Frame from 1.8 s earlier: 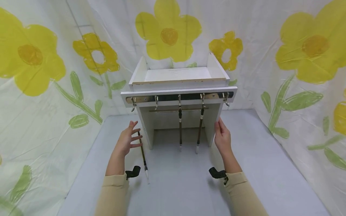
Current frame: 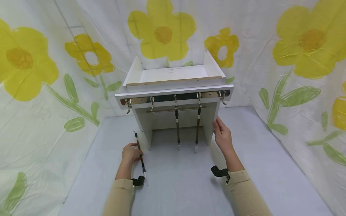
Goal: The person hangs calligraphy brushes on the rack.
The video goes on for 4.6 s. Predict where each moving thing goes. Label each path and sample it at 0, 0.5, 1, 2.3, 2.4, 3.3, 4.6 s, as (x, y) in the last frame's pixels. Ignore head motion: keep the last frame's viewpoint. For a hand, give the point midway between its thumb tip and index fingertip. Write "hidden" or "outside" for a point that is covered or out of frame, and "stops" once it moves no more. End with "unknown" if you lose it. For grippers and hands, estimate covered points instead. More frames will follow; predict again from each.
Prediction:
brown calligraphy brush: (141, 156) (138, 157) (136, 156) (131, 144) (129, 142) (121, 131) (136, 137)
left hand: (137, 149) (135, 150) (131, 146) (125, 134) (124, 134) (117, 129) (136, 133)

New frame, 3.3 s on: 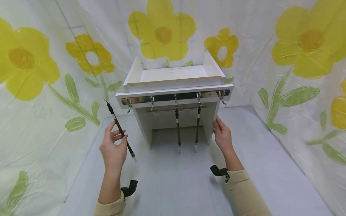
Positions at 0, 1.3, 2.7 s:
brown calligraphy brush: (121, 130) (136, 136) (145, 136)
left hand: (118, 128) (136, 132) (145, 136)

